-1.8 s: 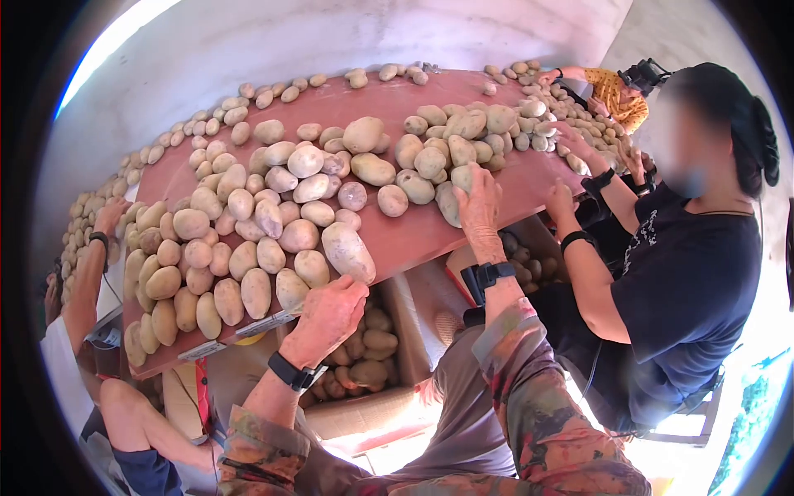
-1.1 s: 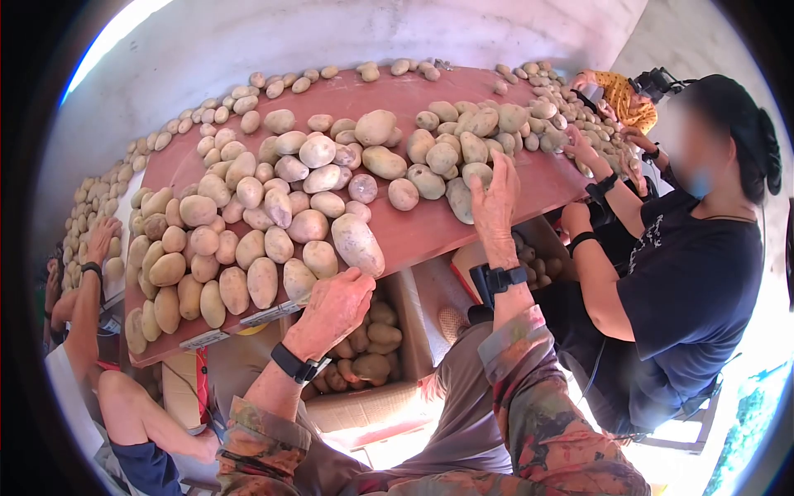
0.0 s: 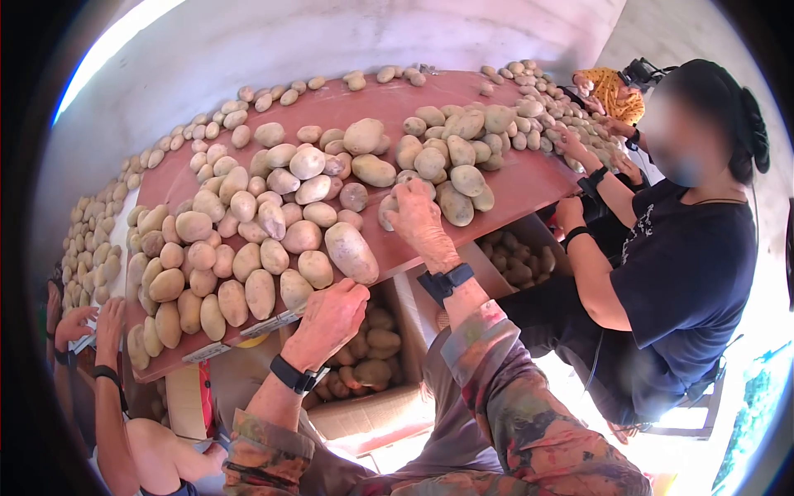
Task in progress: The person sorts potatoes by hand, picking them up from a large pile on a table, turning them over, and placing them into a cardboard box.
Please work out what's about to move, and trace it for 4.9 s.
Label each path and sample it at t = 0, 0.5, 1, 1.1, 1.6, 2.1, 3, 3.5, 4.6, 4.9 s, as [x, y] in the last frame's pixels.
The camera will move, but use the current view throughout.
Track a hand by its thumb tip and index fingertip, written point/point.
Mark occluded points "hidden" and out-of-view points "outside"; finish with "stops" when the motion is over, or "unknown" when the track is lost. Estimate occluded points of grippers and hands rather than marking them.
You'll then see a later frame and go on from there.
large oblong potato with purple marks: [351, 253] [351, 253] [351, 253] [351, 253] [351, 253] [347, 249] [438, 210] [427, 213] [436, 220] [436, 220]
round tan potato: [393, 211] [388, 209] [457, 150] stops
left hand: [362, 304]/[364, 299] [367, 304]/[369, 300] [366, 314]/[367, 308] [366, 313]/[367, 308] [365, 316]/[363, 312] [362, 319]/[363, 313] [363, 323]/[361, 317] [362, 325]/[359, 319] [353, 332]/[350, 324] [351, 336]/[351, 325]
right hand: [391, 215]/[396, 193] [386, 222]/[387, 192] [450, 159]/[465, 143] [450, 163]/[461, 148] [399, 188]/[398, 170] [340, 270]/[332, 229] [426, 226]/[420, 202] [395, 217]/[396, 192] [316, 190]/[316, 149] [311, 186]/[308, 165]

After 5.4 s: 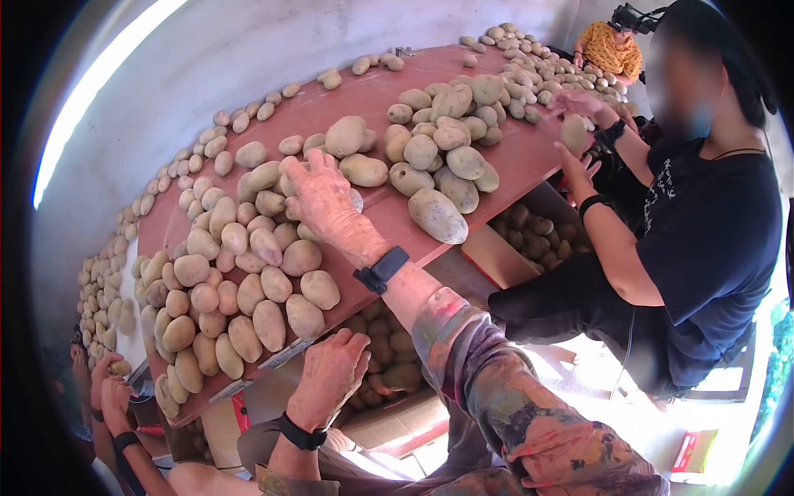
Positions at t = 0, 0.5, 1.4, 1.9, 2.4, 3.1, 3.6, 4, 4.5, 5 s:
pale oval potato: [298, 179] [325, 180] [395, 235] [397, 238] [402, 241] stops
right hand: [292, 202]/[292, 169] [320, 184]/[327, 151] [398, 257]/[385, 225] [400, 254]/[389, 232] [396, 259]/[381, 225] [365, 218]/[360, 188] [341, 234]/[339, 224] [347, 238]/[340, 223] [367, 214]/[365, 204] [363, 225]/[356, 207]

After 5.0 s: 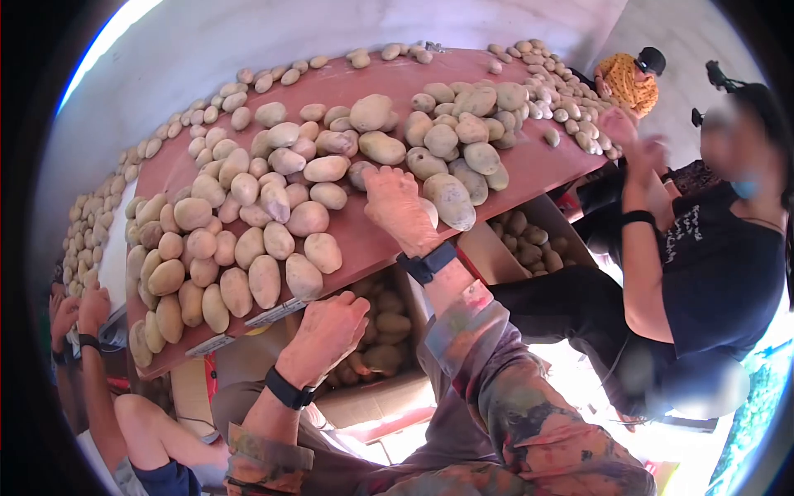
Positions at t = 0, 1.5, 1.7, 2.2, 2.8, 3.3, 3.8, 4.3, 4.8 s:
small purplish potato: [362, 175] [362, 175] [362, 175] [362, 175] [362, 175] [374, 177] [384, 172] stops
left hand: [362, 323]/[361, 313] [372, 319]/[369, 307] [373, 318]/[371, 306] [378, 317]/[376, 306] [374, 313]/[369, 304] stops
right hand: [376, 197]/[372, 180] [360, 186]/[355, 174] [360, 186]/[353, 173] [378, 166]/[377, 144] [395, 181]/[394, 169] [362, 194]/[355, 180] [363, 186]/[351, 172] [390, 167]/[393, 136] [403, 172]/[407, 151]

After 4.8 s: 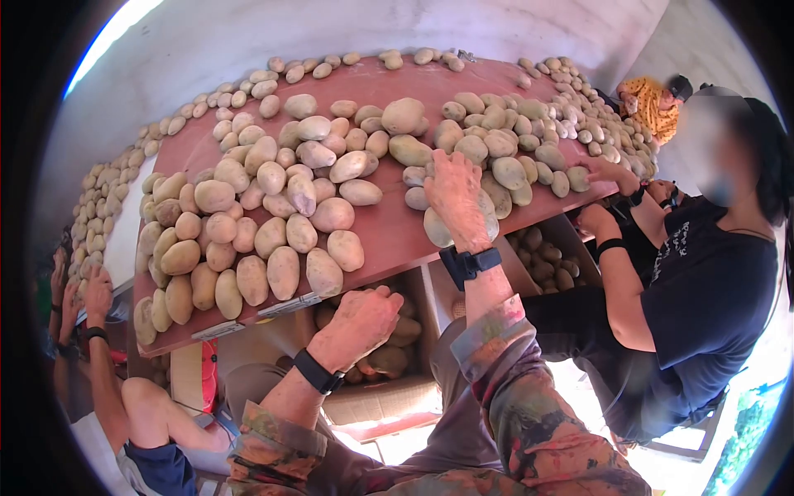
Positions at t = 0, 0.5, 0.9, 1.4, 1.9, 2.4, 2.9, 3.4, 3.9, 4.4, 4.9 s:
large round tan potato: [403, 117] [403, 117] [403, 117] [403, 117] [403, 117] [401, 118] [413, 119] [416, 120] [427, 91] [441, 106] [469, 115]
left hand: [393, 319]/[389, 312] [390, 321]/[387, 312] [392, 317]/[387, 310] [378, 316]/[371, 309] [379, 311]/[370, 308] [387, 315]/[379, 311] [394, 318]/[387, 310] [391, 315]/[385, 309] [386, 317]/[380, 311] stops
right hand: [433, 179]/[438, 158] [430, 185]/[436, 160] [420, 184]/[432, 157] [434, 170]/[434, 142] [415, 106]/[414, 85] [394, 124]/[388, 109] [411, 118]/[406, 101] [415, 128]/[406, 104] [417, 104]/[430, 78] [432, 111]/[455, 90] [460, 128]/[475, 96]

